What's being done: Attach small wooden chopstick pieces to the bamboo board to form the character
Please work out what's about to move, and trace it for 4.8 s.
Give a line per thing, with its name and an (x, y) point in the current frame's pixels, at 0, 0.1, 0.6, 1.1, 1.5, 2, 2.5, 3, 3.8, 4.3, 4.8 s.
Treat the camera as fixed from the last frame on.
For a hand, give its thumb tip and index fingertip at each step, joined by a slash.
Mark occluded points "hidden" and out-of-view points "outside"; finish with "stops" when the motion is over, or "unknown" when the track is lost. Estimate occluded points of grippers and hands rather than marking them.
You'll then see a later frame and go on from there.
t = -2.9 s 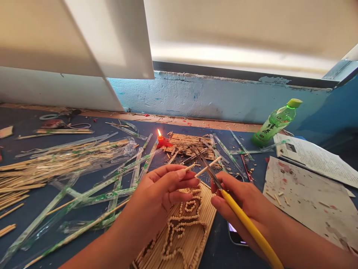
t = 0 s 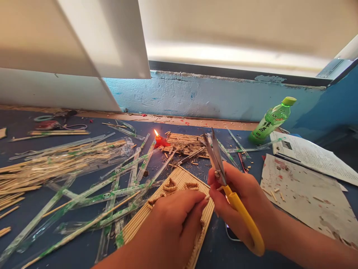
scissors with yellow and red handles: (230, 194) (229, 191) (229, 197) (227, 191) (236, 184) (229, 190) (224, 195) (222, 200) (232, 204) (232, 208) (233, 211)
short wooden chopstick piece: (207, 197) (208, 198) (205, 192) (202, 187) (200, 183) (200, 189) (198, 196) (198, 189) (196, 188) (198, 194) (199, 194)
left hand: (207, 206)/(215, 212) (205, 207)/(212, 212) (204, 188)/(206, 215) (211, 199)/(213, 229) (200, 183)/(207, 202) (202, 184)/(209, 204) (202, 184)/(211, 205) (206, 189)/(214, 207) (204, 188)/(207, 201) (207, 193)/(207, 215) (207, 195)/(206, 220)
right hand: (212, 189)/(211, 190) (211, 188)/(210, 187) (205, 196)/(206, 198) (203, 202)/(207, 196) (207, 192)/(214, 168) (203, 203)/(208, 176) (201, 208)/(206, 181) (203, 206)/(206, 181) (224, 228)/(214, 196) (223, 216)/(223, 217) (231, 210)/(231, 217)

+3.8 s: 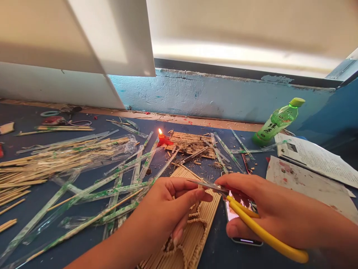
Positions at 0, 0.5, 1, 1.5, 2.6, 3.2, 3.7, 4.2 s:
scissors with yellow and red handles: (238, 206) (237, 210) (237, 213) (245, 174) (282, 173) (286, 173) stops
short wooden chopstick piece: (200, 188) (202, 194) (203, 194) (197, 180) (272, 199) hidden hidden hidden
left hand: (208, 189)/(212, 202) (212, 194)/(211, 216) (211, 195)/(210, 221) (206, 182)/(208, 192) (282, 207)/(276, 206) (263, 174)/(264, 169) (286, 200)/(288, 192) unknown
right hand: (229, 229)/(218, 197) (228, 217)/(227, 219) (235, 212)/(236, 219) (235, 175)/(236, 172) (289, 176)/(283, 169) (264, 195)/(260, 189) (312, 201)/(311, 203) (320, 201)/(311, 201)

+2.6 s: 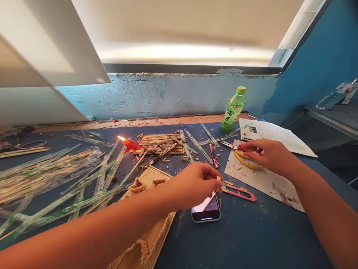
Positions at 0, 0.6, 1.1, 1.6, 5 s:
left hand: (224, 184)/(223, 184) (220, 158)/(221, 154) (239, 176)/(242, 170) unknown
right hand: (243, 155)/(240, 150) (222, 177)/(221, 172) (259, 173)/(260, 174) (266, 170)/(261, 173) (221, 145)/(221, 146)

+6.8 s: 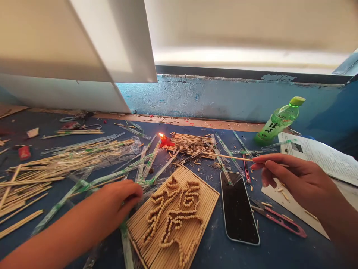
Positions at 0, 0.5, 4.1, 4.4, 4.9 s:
long wooden chopstick: (238, 158) (244, 162) (189, 170) (187, 141) (210, 146)
left hand: (141, 196)/(139, 205) (152, 172)/(153, 176) (145, 178)/(152, 178) (177, 184)/(181, 168) unknown
right hand: (268, 166)/(257, 163) (267, 166)/(255, 165) (217, 169)/(206, 170) (228, 145)/(215, 142) (245, 150)/(232, 148)

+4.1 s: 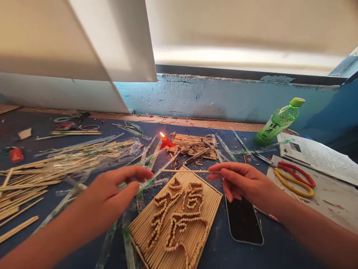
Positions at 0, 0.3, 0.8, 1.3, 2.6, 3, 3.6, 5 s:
long wooden chopstick: (193, 171) (192, 143) (214, 147) (242, 150) (214, 154) (204, 166) (204, 169) (199, 170)
left hand: (148, 181)/(155, 181) (181, 186)/(184, 169) unknown
right hand: (221, 170)/(210, 171) (234, 146)/(221, 144) (250, 151)/(236, 149) (275, 145)/(269, 148) (275, 184)/(259, 160) (327, 211)/(311, 200) (298, 199)/(291, 195) (213, 205)/(212, 206)

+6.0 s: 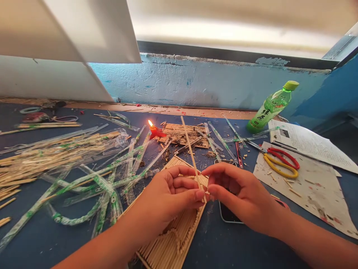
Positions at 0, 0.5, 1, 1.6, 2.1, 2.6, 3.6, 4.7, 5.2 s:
scissors with yellow and red handles: (276, 159) (276, 159) (276, 159) (275, 159) (273, 157) (287, 152) (250, 230) (247, 225) (246, 223)
long wooden chopstick: (194, 158) (193, 159) (199, 153) (193, 151) (202, 152) (209, 148) (224, 160) (227, 162) hidden
left hand: (207, 191)/(198, 177) (207, 194)/(197, 180) (210, 199)/(204, 189) (208, 190)/(198, 184) (210, 196)/(201, 182) (211, 197)/(197, 171) (216, 221)/(204, 173) (214, 219)/(203, 175) (215, 215)/(202, 175)
right hand: (208, 195)/(202, 179) (207, 210)/(205, 189) (208, 206)/(207, 190) (286, 159)/(278, 152) (284, 164)/(279, 151) (286, 162)/(281, 143) outside/(219, 208) unknown

